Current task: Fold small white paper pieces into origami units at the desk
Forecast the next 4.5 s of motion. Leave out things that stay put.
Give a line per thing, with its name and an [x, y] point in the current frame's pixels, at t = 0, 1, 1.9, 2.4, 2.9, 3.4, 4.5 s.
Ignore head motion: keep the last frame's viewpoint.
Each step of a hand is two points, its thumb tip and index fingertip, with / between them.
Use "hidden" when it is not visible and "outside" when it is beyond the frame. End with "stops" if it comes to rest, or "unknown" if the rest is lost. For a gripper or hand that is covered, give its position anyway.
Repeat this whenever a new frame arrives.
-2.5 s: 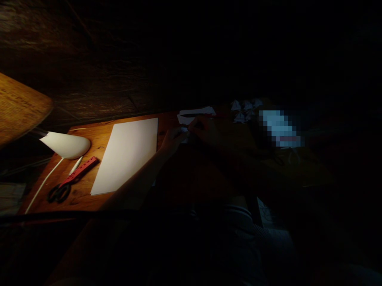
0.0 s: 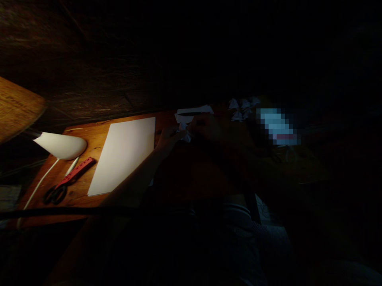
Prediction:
right hand: [184, 128]/[193, 130] [184, 131]/[190, 134] [187, 132]/[185, 130] [186, 132]/[184, 128] [187, 131]/[183, 129] [187, 129]/[187, 132] [185, 130]/[187, 132]

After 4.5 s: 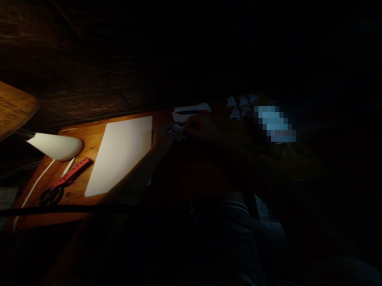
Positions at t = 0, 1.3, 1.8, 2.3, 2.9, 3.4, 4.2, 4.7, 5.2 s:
small white folded origami paper: [178, 131] [178, 131] [178, 131] [179, 130] [178, 129] [180, 130] [181, 126] [184, 129] [187, 132]
right hand: [183, 129]/[184, 130] [211, 120]/[215, 113] unknown

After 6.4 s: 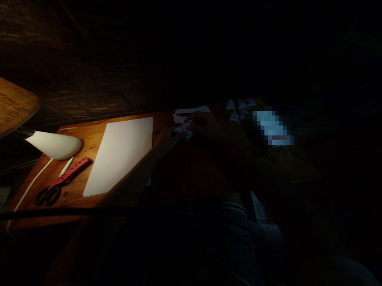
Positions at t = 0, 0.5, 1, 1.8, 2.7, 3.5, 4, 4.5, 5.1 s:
right hand: [186, 128]/[185, 124] [185, 129]/[186, 125] [185, 128]/[190, 128] [185, 130]/[189, 130] [187, 133]/[183, 131] [189, 129]/[181, 131] [187, 129]/[181, 131] [189, 127]/[184, 127] [187, 126]/[188, 128]

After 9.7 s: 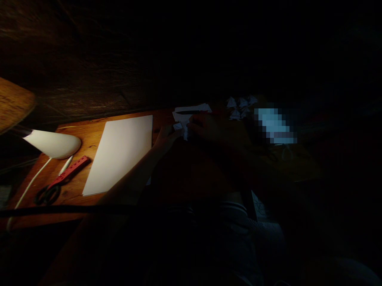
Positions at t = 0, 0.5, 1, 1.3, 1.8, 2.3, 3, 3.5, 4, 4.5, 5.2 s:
right hand: [185, 124]/[188, 128] [186, 127]/[189, 129] [188, 127]/[190, 128] [187, 127]/[190, 128] [188, 124]/[192, 126] [186, 126]/[191, 127] [185, 130]/[193, 130] [184, 130]/[193, 130] [184, 131]/[193, 132] [185, 130]/[194, 130] [185, 133]/[191, 132]

